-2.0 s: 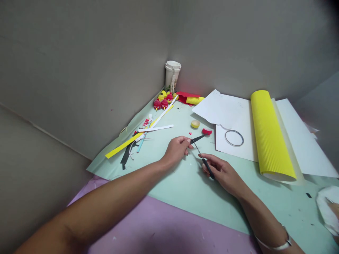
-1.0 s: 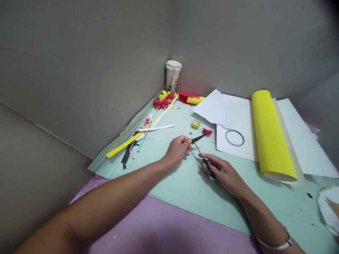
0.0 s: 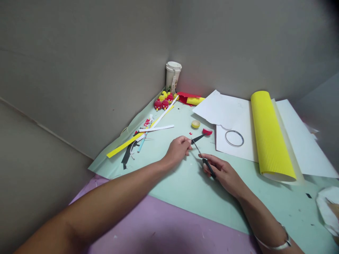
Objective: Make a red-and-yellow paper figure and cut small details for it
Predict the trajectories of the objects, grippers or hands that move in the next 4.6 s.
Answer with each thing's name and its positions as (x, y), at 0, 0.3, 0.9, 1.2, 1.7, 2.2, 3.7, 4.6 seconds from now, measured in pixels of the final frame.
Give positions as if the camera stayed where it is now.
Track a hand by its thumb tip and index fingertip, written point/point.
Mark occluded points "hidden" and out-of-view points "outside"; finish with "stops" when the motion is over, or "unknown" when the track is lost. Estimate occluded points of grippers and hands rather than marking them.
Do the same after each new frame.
black-handled scissors: (204, 160) (204, 160) (204, 159) (204, 159) (204, 160) (204, 160) (203, 171) (207, 157)
small pointed black paper piece: (197, 139) (197, 139) (197, 139) (197, 139) (197, 139) (196, 139) (190, 149) (190, 139)
left hand: (191, 141)/(191, 147) (191, 141)/(191, 146) (191, 141)/(191, 146) (191, 141)/(191, 146) (191, 141)/(191, 146) (190, 141)/(190, 147) (195, 147)/(191, 149) (192, 140)/(189, 139)
right hand: (206, 163)/(198, 157) (206, 163)/(199, 157) (206, 163)/(198, 157) (206, 163)/(198, 157) (207, 164)/(198, 158) (206, 163)/(199, 157) (206, 174)/(196, 171) (209, 163)/(202, 158)

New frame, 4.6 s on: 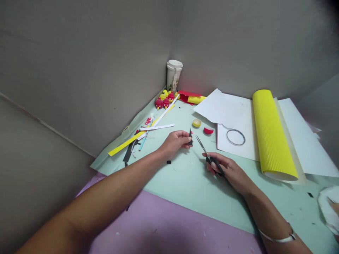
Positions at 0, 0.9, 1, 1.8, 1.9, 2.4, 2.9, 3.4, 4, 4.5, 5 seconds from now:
black-handled scissors: (208, 156) (208, 157) (207, 157) (209, 155) (209, 155) (219, 146) (212, 152) (210, 152) (203, 156) stops
small pointed black paper piece: (191, 138) (189, 136) (189, 136) (192, 138) (193, 137) (202, 148) (204, 152) (198, 146) (191, 135) stops
left hand: (193, 139)/(190, 138) (189, 138)/(189, 135) (188, 137)/(189, 135) (191, 138)/(190, 136) (192, 138)/(190, 137) (196, 145)/(201, 143) (205, 149)/(206, 149) (200, 145)/(197, 148) (192, 135)/(190, 138) stops
right hand: (210, 162)/(203, 157) (208, 162)/(201, 154) (208, 161)/(202, 154) (210, 160)/(204, 155) (210, 161)/(204, 155) (214, 154)/(217, 141) (206, 157)/(212, 142) (207, 157)/(206, 147) (204, 166)/(201, 156) stops

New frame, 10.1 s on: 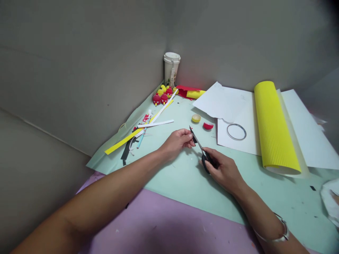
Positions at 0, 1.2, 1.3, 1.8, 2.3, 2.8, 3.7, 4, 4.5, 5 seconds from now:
small pointed black paper piece: (194, 137) (195, 140) (195, 140) (195, 140) (195, 140) (191, 135) (187, 131) stops
left hand: (193, 136)/(193, 138) (197, 138)/(194, 140) (196, 138)/(195, 139) (196, 137)/(194, 140) (197, 137)/(194, 140) (192, 137)/(189, 136) (187, 130)/(186, 133) stops

